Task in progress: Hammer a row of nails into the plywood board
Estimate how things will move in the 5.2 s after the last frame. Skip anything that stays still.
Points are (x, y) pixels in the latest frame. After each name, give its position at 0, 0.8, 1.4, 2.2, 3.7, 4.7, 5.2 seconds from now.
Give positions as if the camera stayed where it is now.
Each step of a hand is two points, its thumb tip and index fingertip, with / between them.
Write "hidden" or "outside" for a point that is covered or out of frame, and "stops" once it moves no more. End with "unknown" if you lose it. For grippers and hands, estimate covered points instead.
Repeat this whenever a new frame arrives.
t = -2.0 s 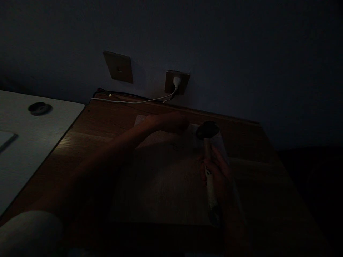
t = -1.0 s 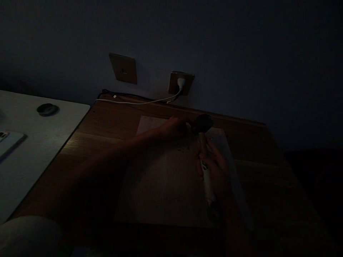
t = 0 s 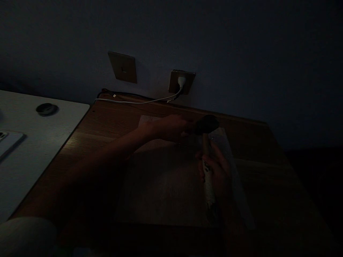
black rubber mallet with pale handle: (207, 163) (214, 164) (210, 163) (195, 165) (199, 165) (188, 161) (186, 162)
left hand: (184, 136)/(190, 135) (176, 130)/(182, 130) (176, 132)/(181, 134) (177, 133)/(185, 123) (167, 127)/(173, 127) (170, 132)/(178, 125) (169, 131)/(179, 122)
right hand: (203, 154)/(205, 138) (211, 152)/(209, 139) (206, 153)/(206, 139) (187, 154)/(192, 139) (193, 154)/(196, 138) (180, 151)/(187, 135) (178, 153)/(184, 135)

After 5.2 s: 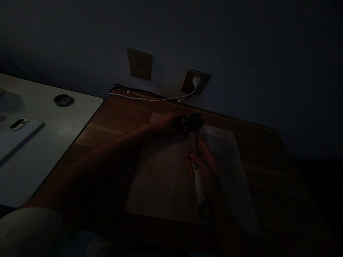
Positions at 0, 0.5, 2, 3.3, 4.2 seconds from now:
black rubber mallet with pale handle: (196, 161) (206, 162) (218, 163) (217, 163) (206, 161)
left hand: (178, 130)/(188, 121) (183, 134)/(190, 126) (191, 144)/(195, 144) (188, 140)/(193, 142) (173, 130)/(178, 130)
right hand: (189, 152)/(194, 135) (202, 152)/(205, 137) (216, 153)/(216, 144) (215, 153)/(216, 142) (201, 148)/(201, 138)

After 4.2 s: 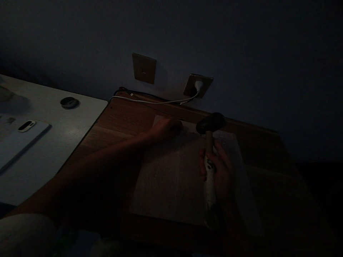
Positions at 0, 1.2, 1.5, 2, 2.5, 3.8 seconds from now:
black rubber mallet with pale handle: (210, 163) (231, 159) (234, 159) (220, 160) (205, 160) (182, 161)
left hand: (176, 132)/(181, 132) (198, 151)/(202, 148) (209, 162)/(205, 162) (168, 128)/(174, 129) (170, 130)/(173, 130) (168, 131)/(174, 121)
right hand: (205, 150)/(205, 140) (229, 152)/(238, 137) (233, 153)/(239, 137) (218, 151)/(225, 135) (201, 148)/(205, 136) (175, 150)/(181, 136)

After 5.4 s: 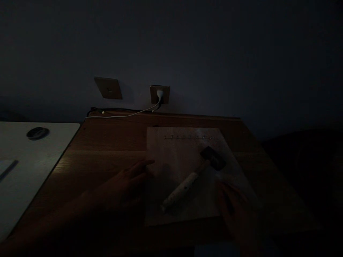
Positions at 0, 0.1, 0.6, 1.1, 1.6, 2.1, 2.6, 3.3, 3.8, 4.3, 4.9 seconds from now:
plywood board: (192, 168) (210, 166) (241, 162) (210, 163) (162, 160) (160, 163) stops
left hand: (143, 193)/(155, 178) (162, 192)/(173, 176) (206, 187)/(210, 176) (165, 177)/(177, 173) (128, 165)/(135, 161) (144, 129)/(149, 124) (142, 130)/(149, 130) (143, 126)/(149, 125) (147, 130)/(150, 133) (146, 130)/(149, 132) (149, 127)/(151, 131)
right hand: (220, 193)/(217, 184) (235, 190)/(232, 182) unknown

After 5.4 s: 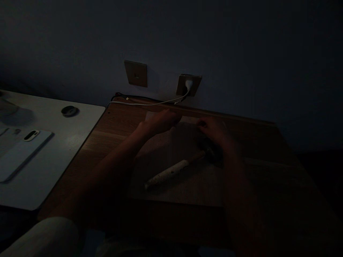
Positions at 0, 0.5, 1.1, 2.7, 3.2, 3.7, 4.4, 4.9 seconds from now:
plywood board: (184, 156) (184, 156) (184, 156) (184, 156) (173, 160) (122, 160) (171, 171) (179, 176)
left hand: (171, 121)/(176, 124) (174, 121)/(176, 125) (177, 123)/(174, 124) (135, 164)/(139, 152) (129, 171)/(128, 157) (51, 157)/(60, 157) (113, 176)/(115, 167) (148, 157)/(156, 148)
right hand: (199, 127)/(195, 127) (199, 125)/(193, 126) (192, 126)/(187, 125) (242, 162)/(243, 159) unknown

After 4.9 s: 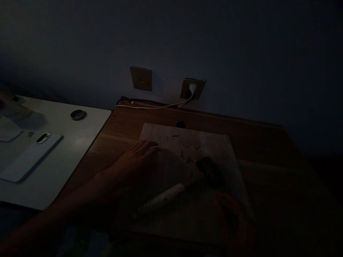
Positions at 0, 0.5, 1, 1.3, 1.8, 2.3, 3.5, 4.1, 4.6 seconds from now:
black rubber mallet with pale handle: (182, 188) (181, 199) (214, 209) (226, 186) (202, 167) (186, 167) (211, 175) stops
left hand: (152, 160)/(161, 151) (169, 141)/(175, 142) (167, 140)/(171, 139) (160, 134)/(165, 134) (160, 138)/(162, 138) (157, 138)/(163, 127) (162, 135)/(170, 135) (168, 138)/(172, 143) (164, 137)/(170, 137)
right hand: (218, 201)/(214, 195) (182, 190)/(179, 190) (211, 198)/(213, 200) (213, 173)/(226, 160) (185, 157)/(188, 151) (169, 158)/(171, 147) (195, 162)/(198, 156) (192, 163)/(195, 156) (192, 164)/(196, 157)

